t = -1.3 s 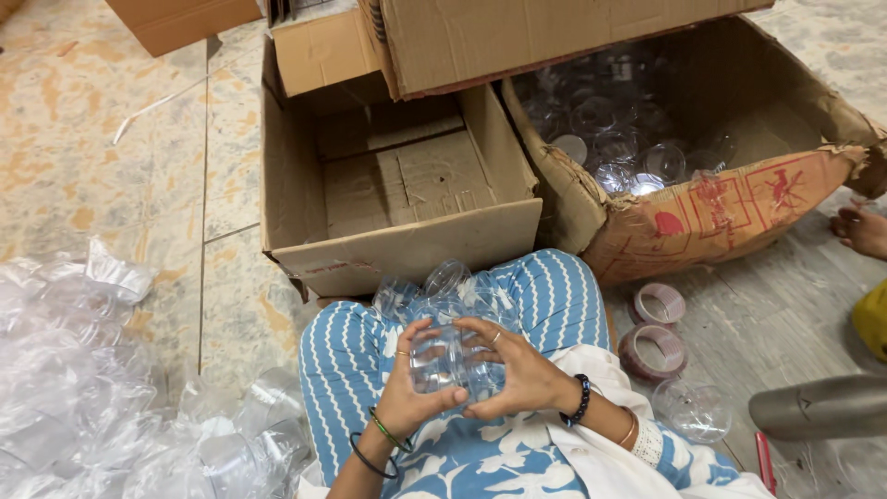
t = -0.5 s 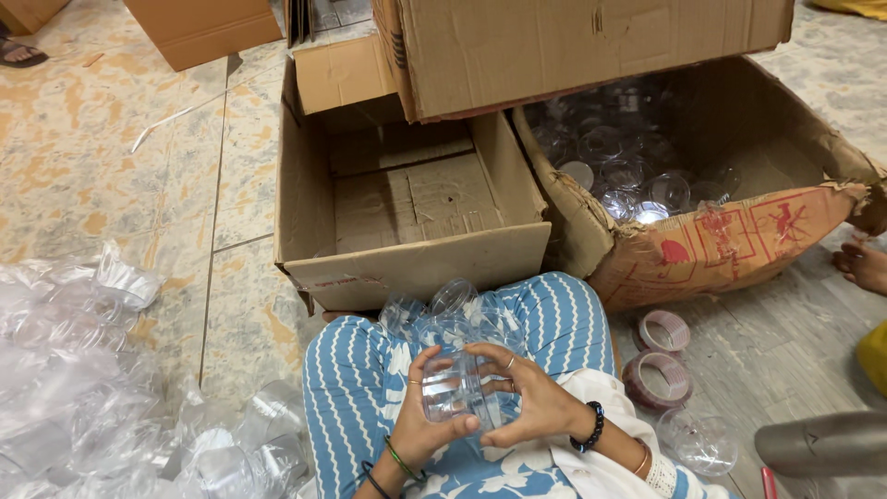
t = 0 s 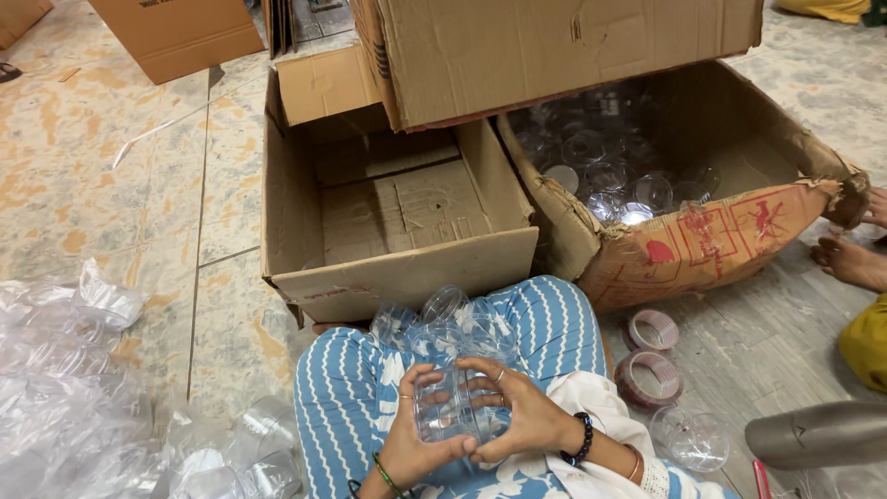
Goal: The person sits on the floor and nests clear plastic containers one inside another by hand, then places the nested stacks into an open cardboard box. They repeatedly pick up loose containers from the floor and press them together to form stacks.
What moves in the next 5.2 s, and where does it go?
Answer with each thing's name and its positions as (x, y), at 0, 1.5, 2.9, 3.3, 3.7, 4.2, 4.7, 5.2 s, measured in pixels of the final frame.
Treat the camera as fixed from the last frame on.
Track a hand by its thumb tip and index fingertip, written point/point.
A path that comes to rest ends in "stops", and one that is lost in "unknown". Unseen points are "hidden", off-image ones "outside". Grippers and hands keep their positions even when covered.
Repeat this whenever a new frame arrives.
clear round plastic container: (455, 408) (443, 438) (742, 364) (733, 351) stops
clear round plastic container: hidden hidden hidden hidden hidden (394, 325) (396, 323) (444, 371)
clear round plastic lid: hidden hidden hidden (446, 305) (458, 349) (499, 378) (498, 355) (460, 362)
left hand: (468, 445)/(430, 367) (444, 457)/(423, 390) (446, 350)/(431, 333) (452, 319)/(440, 311) (446, 355)/(446, 354) (479, 378)/(485, 381) (408, 349)/(375, 305) (451, 419)/(423, 336)
right hand: (476, 458)/(458, 365) (450, 481)/(421, 396) (709, 355)/(783, 366) (549, 337)/(562, 317) (455, 377)/(450, 330) (508, 414)/(500, 352) (492, 396)/(495, 327) (464, 412)/(452, 330)

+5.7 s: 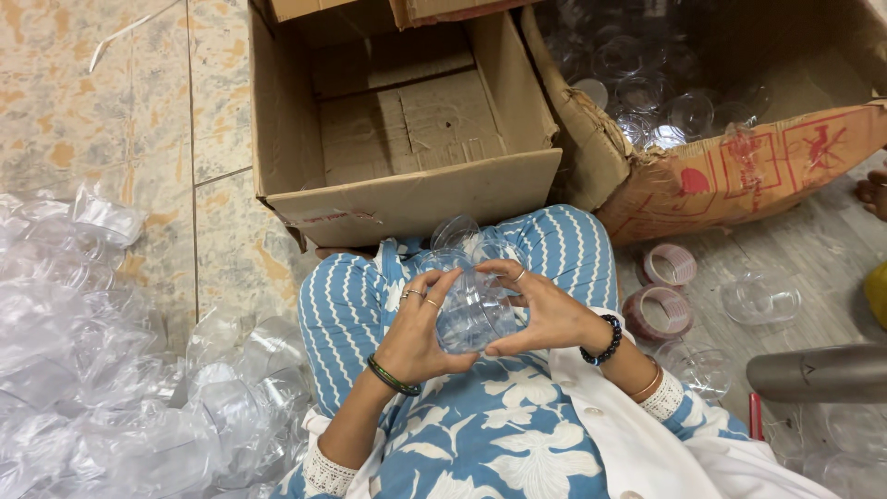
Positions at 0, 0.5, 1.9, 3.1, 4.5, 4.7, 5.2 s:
clear round plastic container: (474, 310) (475, 301) (791, 295) (807, 252) stops
clear round plastic container: hidden hidden hidden (479, 308) (439, 297) (438, 304) (446, 312)
clear round plastic lid: (491, 304) (482, 297) (793, 295) (817, 248) stops
left hand: (472, 358)/(456, 270) (477, 341)/(465, 260) (439, 287)/(423, 269) (494, 336)/(465, 310) (447, 323)/(409, 258) (395, 291)/(409, 252) (411, 294)/(433, 263)
right hand: (492, 354)/(481, 267) (468, 343)/(475, 260) (772, 273)/(834, 298) (481, 284)/(493, 275) (472, 327)/(474, 252) (474, 346)/(479, 252) (472, 355)/(471, 265)

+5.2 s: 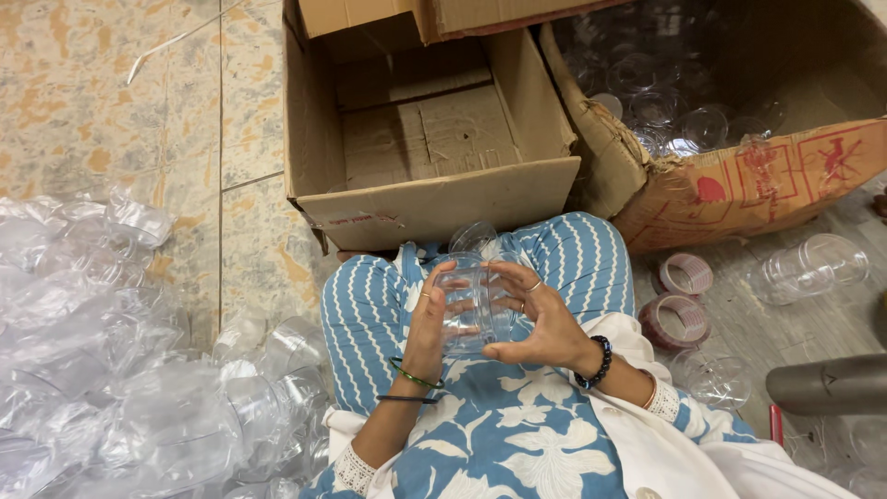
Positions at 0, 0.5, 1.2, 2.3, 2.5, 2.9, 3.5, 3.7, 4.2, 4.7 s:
clear round plastic container: (471, 305) (470, 305) (492, 308) (835, 272) (862, 259) stops
clear round plastic lid: hidden hidden hidden hidden hidden (500, 308) (571, 302) (571, 303) (570, 308) hidden
clear round plastic container: hidden hidden hidden hidden hidden hidden (449, 243) (452, 255) (450, 262) (469, 201)
left hand: (433, 292)/(453, 265) (431, 294)/(453, 272) (466, 296)/(458, 260) (445, 244)/(436, 235) (425, 234)/(415, 229) (390, 218)/(379, 212) (458, 228)/(455, 208) (465, 254)/(461, 244) (445, 269)/(441, 263) (451, 217)/(447, 222)
right hand: (491, 354)/(491, 266) (491, 355)/(490, 269) (495, 352)/(489, 267) (788, 257)/(865, 252) (603, 273)/(623, 251) (501, 327)/(503, 271) (601, 284)/(597, 273) (600, 288)/(598, 276) (600, 287)/(598, 276) (591, 278)/(587, 270)

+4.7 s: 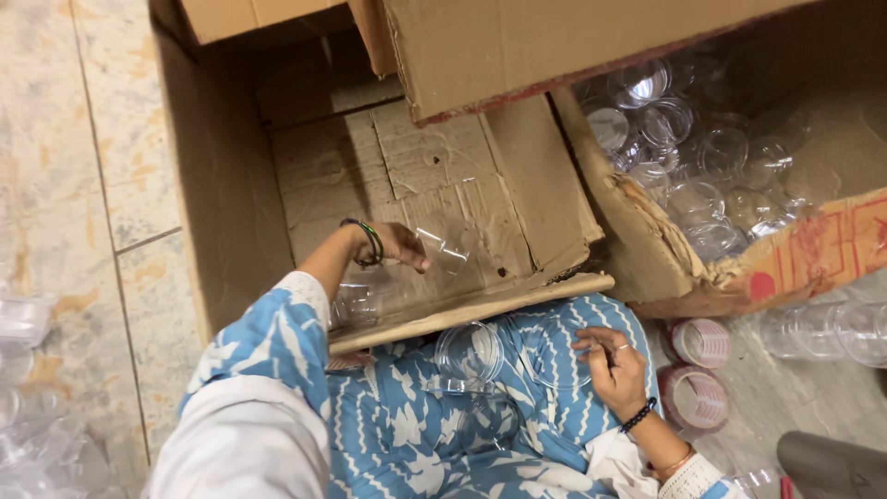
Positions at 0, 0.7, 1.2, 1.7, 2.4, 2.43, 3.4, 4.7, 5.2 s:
clear round plastic container: (446, 244) (394, 211) (381, 372) hidden hidden hidden hidden hidden hidden
stack of clear plastic containers: (353, 302) (353, 302) (353, 302) (343, 304) (323, 291) (320, 286) (440, 379) (411, 372) (411, 372)
clear round plastic container: hidden hidden hidden hidden hidden hidden (377, 235) (385, 233) (363, 190)
left hand: (427, 270)/(421, 267) (360, 277)/(360, 260) (393, 392)/(385, 335) (337, 304)/(326, 289) (346, 250)/(327, 262) (342, 242)/(319, 248) (428, 399)/(385, 350) (388, 262)/(382, 257) (367, 197)/(362, 194)
right hand: (597, 343)/(590, 332) (586, 334)/(579, 321) (564, 354)/(558, 318) (369, 314)/(371, 270) (360, 294)/(354, 234) (360, 285)/(353, 222) (642, 307)/(703, 231) (494, 323)/(506, 270) (490, 327)/(503, 282)

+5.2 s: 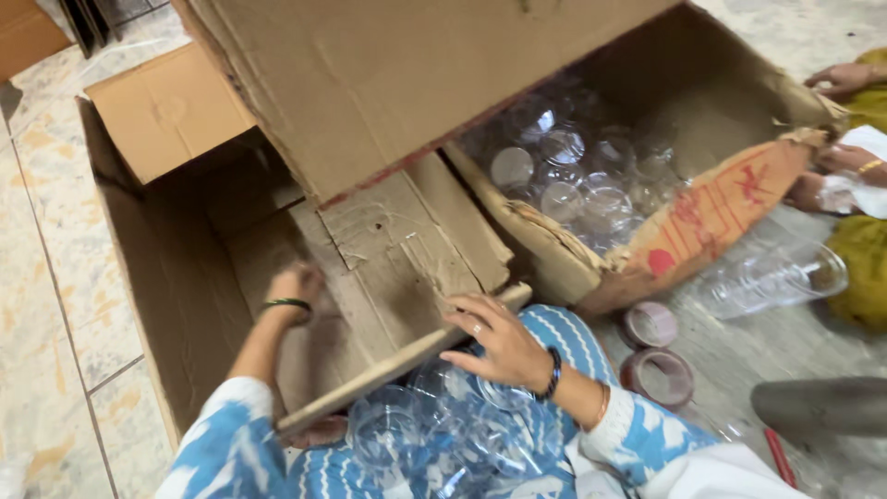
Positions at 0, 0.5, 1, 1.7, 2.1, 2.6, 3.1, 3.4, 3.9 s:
clear round plastic lid: (505, 378) (501, 376) (502, 361) (525, 498) outside outside outside outside outside
clear round plastic container: (319, 270) (520, 471) (452, 461) outside outside outside outside outside outside
left hand: (323, 275)/(319, 273) outside/(450, 488) outside/(412, 421) outside/(469, 452) outside/(477, 457) outside/(476, 453) outside/(477, 454) outside/(473, 458) outside/(475, 454)
right hand: (451, 362)/(451, 318) (502, 411)/(511, 375) (529, 354)/(527, 327) outside/(503, 426) outside/(496, 452) outside/(490, 461) outside/(488, 471) outside/(486, 463) outside/(477, 449)

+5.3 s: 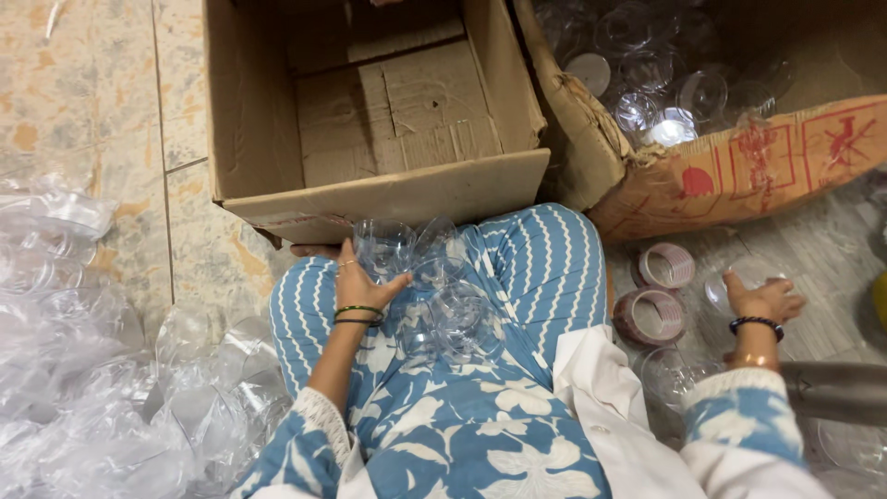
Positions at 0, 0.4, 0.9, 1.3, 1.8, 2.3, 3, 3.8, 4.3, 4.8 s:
stack of clear plastic containers: (381, 249) (405, 268) (415, 290) hidden hidden hidden hidden hidden hidden hidden
clear round plastic container: hidden (404, 272) (308, 296) (349, 294) (395, 283) (264, 174) (354, 242) (414, 302) (446, 345) (753, 272)
clear round plastic lid: hidden hidden hidden (443, 236) (420, 279) (493, 244) (456, 280) (442, 299) (458, 340) (759, 268)
left hand: (406, 277)/(344, 238) (421, 303)/(364, 246) (299, 319)/(290, 272) (290, 295)/(343, 270) (333, 274)/(377, 252) (331, 190)/(266, 151) (269, 233)/(325, 199) (370, 280)/(395, 249) (458, 396)/(457, 299) (389, 322)/(366, 280)
right hand: (725, 261)/(790, 262) (430, 312)/(438, 276) (434, 295)/(442, 302) (458, 233)/(443, 222) (426, 315)/(439, 288) (467, 279)/(502, 213) (441, 325)/(461, 222) (427, 358)/(433, 249) (462, 367)/(466, 282) (709, 267)/(785, 247)

